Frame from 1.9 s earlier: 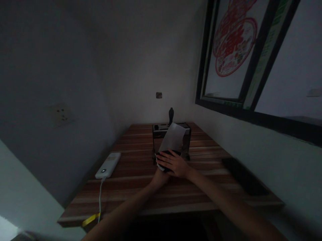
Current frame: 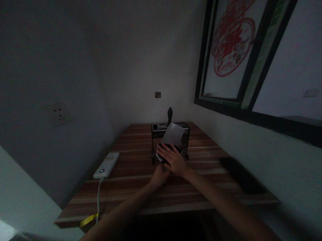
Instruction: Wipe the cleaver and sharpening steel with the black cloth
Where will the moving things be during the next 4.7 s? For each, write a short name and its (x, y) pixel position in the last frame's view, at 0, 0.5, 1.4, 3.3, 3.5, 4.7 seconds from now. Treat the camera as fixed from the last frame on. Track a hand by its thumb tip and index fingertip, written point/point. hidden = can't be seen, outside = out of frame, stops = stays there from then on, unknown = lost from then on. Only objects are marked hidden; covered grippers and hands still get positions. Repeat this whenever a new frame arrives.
steel cleaver: (172, 139) (171, 141) (168, 145) hidden (171, 141) (169, 145)
black cloth: (168, 153) (165, 164) (176, 133) (165, 163) (166, 160) (179, 130)
left hand: (170, 170)/(172, 168) (168, 171)/(168, 163) (172, 168)/(170, 169) unknown
right hand: (163, 164)/(158, 151) (162, 176)/(155, 164) (171, 142)/(167, 132) (163, 176)/(156, 163) (164, 173)/(157, 161) (172, 135)/(171, 124)

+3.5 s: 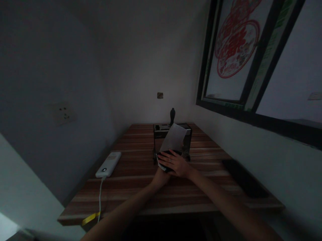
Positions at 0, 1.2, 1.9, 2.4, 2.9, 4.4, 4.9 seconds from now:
black cloth: (168, 161) (181, 131) (168, 156) (167, 164) (169, 159) (171, 147) (167, 163)
right hand: (166, 174)/(159, 161) (174, 136)/(173, 124) (164, 166)/(158, 153) (163, 178)/(157, 164) (166, 171)/(159, 158) (166, 155)/(162, 143) (163, 175)/(157, 162)

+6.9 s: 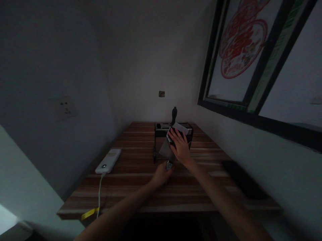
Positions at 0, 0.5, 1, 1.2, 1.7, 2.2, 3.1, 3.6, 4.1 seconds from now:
steel cleaver: (170, 146) (174, 141) (174, 141) (175, 138) (171, 145) (171, 145) (173, 142) (173, 141) (175, 137)
black cloth: (176, 138) (167, 162) (168, 161) (170, 154) (180, 132) (182, 129) (168, 157) (167, 163) (172, 152)
left hand: (173, 168)/(172, 168) (170, 171)/(170, 161) (171, 171)/(172, 162) (172, 169)/(173, 166) (174, 167)/(172, 168) (173, 168)/(171, 169) unknown
right hand: (170, 144)/(168, 132) (163, 173)/(157, 161) (164, 173)/(158, 161) (167, 166)/(161, 154) (174, 140)/(171, 129) (176, 132)/(174, 122) (164, 168)/(158, 155) (164, 175)/(157, 162) (168, 164)/(162, 151)

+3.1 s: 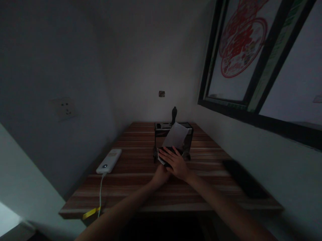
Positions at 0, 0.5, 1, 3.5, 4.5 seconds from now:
black cloth: (169, 157) (167, 163) (172, 151) (182, 131) (203, 132)
right hand: (164, 167)/(158, 155) (164, 175)/(157, 162) (168, 164)/(162, 151) (166, 174)/(158, 161) (177, 137)/(174, 126)

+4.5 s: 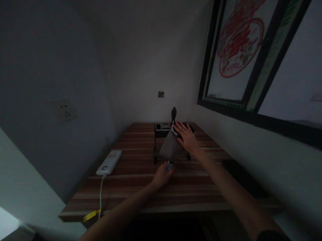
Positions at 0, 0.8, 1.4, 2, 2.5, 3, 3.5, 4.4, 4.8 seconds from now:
steel cleaver: (172, 145) (172, 142) (172, 145) (152, 133) (149, 104) (191, 70) (189, 91) (181, 108) (178, 113)
left hand: (174, 168)/(173, 169) (174, 167)/(173, 170) (171, 169)/(170, 170) (160, 161)/(159, 156) (148, 135)/(141, 131) (172, 69)/(167, 70) (191, 72)/(192, 67) (189, 92)/(188, 90) (187, 96)/(187, 93)
right hand: (177, 137)/(173, 126) (214, 126)/(210, 126) (202, 154)/(199, 151) (181, 174)/(176, 165) (172, 195)/(165, 179) (200, 141)/(195, 140) (192, 145)/(191, 141) (189, 145)/(189, 140) (189, 145)/(189, 140)

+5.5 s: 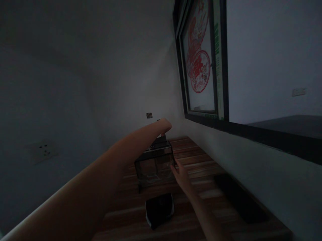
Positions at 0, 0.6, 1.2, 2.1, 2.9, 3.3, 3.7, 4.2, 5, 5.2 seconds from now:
steel cleaver: (161, 153) (161, 158) (162, 158) (163, 158) (164, 157) (180, 150) (190, 150) (189, 152) stops
black metal knife rack: (155, 164) (155, 164) (155, 164) (155, 163) (157, 162) (173, 155) (184, 154) (184, 157) stops
left hand: (162, 138)/(164, 135) (163, 143)/(166, 140) (169, 140)/(175, 137) (141, 167)/(140, 156) (143, 168)/(143, 159) (160, 162)/(158, 149) (171, 161)/(169, 149) (170, 163)/(168, 150) (154, 193)/(156, 190) (152, 198)/(152, 197)
right hand: (172, 166)/(173, 158) (172, 166)/(173, 158) (172, 166)/(174, 158) (171, 160)/(170, 152) (172, 160)/(172, 152) (188, 153)/(187, 148) (200, 153)/(199, 149) (199, 155)/(198, 151) (167, 190)/(167, 189) (168, 197)/(168, 194)

